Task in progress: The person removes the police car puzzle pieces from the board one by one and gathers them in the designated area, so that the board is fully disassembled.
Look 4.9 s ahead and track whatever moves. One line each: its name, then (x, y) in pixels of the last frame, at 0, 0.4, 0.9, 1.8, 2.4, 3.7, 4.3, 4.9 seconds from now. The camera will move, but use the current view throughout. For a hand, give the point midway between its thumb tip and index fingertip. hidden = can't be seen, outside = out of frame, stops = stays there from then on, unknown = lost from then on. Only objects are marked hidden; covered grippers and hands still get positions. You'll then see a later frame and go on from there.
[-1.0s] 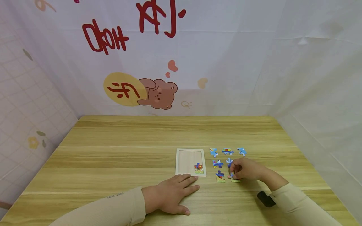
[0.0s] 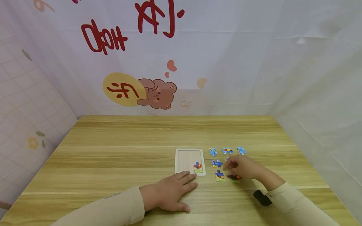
colorful jigsaw corner piece with yellow-green base: (198, 168) (198, 168) (198, 168) (198, 167) (198, 167) (214, 161) (236, 164) (248, 175)
left hand: (194, 198) (189, 180) (181, 168) (179, 166) unknown
right hand: (228, 173) (219, 168) (208, 165) (198, 169) (198, 169) (215, 159) (236, 162) (248, 171)

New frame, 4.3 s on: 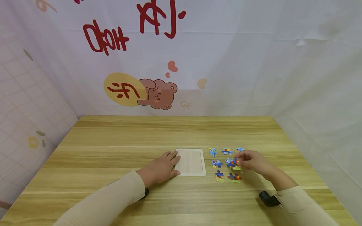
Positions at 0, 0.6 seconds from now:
colorful jigsaw corner piece with yellow-green base: (236, 164) (248, 175)
right hand: (236, 162) (248, 172)

